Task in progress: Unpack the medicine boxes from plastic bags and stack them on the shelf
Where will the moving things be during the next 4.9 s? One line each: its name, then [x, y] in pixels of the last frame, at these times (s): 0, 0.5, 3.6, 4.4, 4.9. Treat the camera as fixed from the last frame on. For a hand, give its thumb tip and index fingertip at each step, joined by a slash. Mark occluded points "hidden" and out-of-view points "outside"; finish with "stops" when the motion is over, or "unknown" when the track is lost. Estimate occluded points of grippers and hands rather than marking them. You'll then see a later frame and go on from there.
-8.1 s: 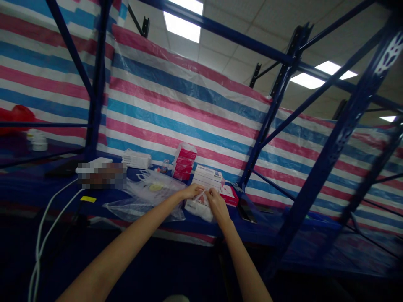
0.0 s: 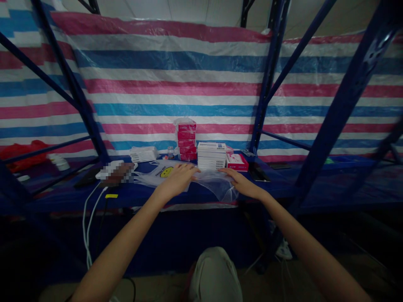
pink and white medicine box: [237, 161] [237, 161] [237, 161] [244, 159] [250, 158]
translucent plastic bag: [214, 184] [216, 188] [225, 180] [218, 180] [219, 181]
left hand: [197, 177]/[201, 171] [219, 197]/[223, 190] [221, 168]/[224, 160] [201, 164]/[198, 169] [203, 161]/[204, 156]
right hand: [236, 184]/[219, 172] [236, 182]/[220, 170] [232, 154]/[225, 151] unknown

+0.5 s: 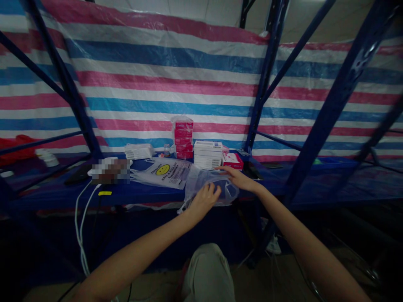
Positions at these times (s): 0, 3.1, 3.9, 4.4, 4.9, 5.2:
pink and white medicine box: [232, 160] [232, 160] [240, 158] [246, 157] [210, 173] [207, 175]
translucent plastic bag: [212, 186] [221, 178] [214, 178] [215, 179] [212, 182] [209, 181]
left hand: [215, 194]/[218, 188] [217, 166]/[220, 158] [197, 162]/[194, 167] [199, 159]/[201, 155] [198, 162]/[198, 163] [198, 163]/[198, 167]
right hand: [231, 180]/[216, 169] [228, 153]/[221, 150] unknown

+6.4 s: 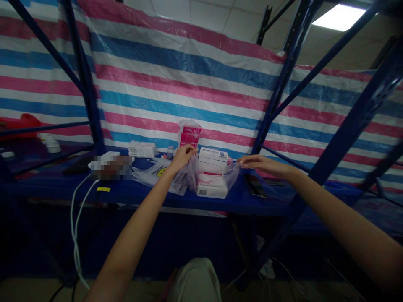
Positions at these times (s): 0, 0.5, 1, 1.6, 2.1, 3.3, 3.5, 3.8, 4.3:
left hand: [198, 150]/[197, 154] [219, 157]/[219, 156] [221, 159]/[221, 158] [211, 173]/[212, 172] [211, 173]/[210, 176] [207, 170]/[208, 171] [195, 168]/[196, 171] [191, 176]/[191, 178] [186, 168]/[184, 163]
right hand: [241, 167]/[235, 165] [214, 162]/[216, 152] [210, 163]/[207, 157] [219, 163]/[213, 167] [218, 167]/[214, 169] [216, 174]/[209, 167] [229, 180]/[221, 175] [234, 186]/[228, 185] [213, 198]/[205, 172]

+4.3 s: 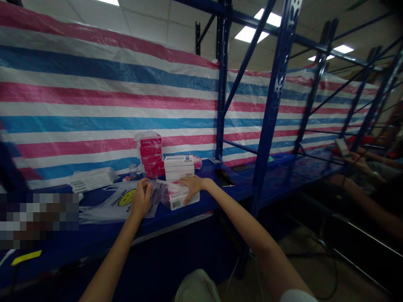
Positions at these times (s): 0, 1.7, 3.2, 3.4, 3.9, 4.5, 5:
pink and white medicine box: [183, 195] hidden [195, 162] stops
translucent plastic bag: [176, 194] hidden [195, 160] stops
plastic bag with yellow smiley: [123, 202] [129, 201] [112, 178] [137, 183] [207, 215] [181, 205] [178, 211]
left hand: [150, 185]/[148, 180] [153, 197]/[152, 193] [116, 183]/[121, 176] [155, 188]/[159, 182] [171, 213]/[168, 206] [170, 219]/[173, 220] [158, 226]/[162, 228]

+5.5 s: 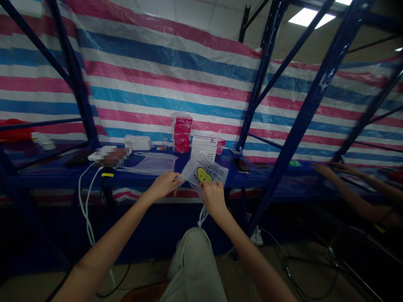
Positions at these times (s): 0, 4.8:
plastic bag with yellow smiley: [205, 174] [198, 164]
left hand: [184, 180]/[180, 185] [194, 162]/[193, 158]
right hand: [205, 188]/[201, 187] [208, 169]/[200, 165]

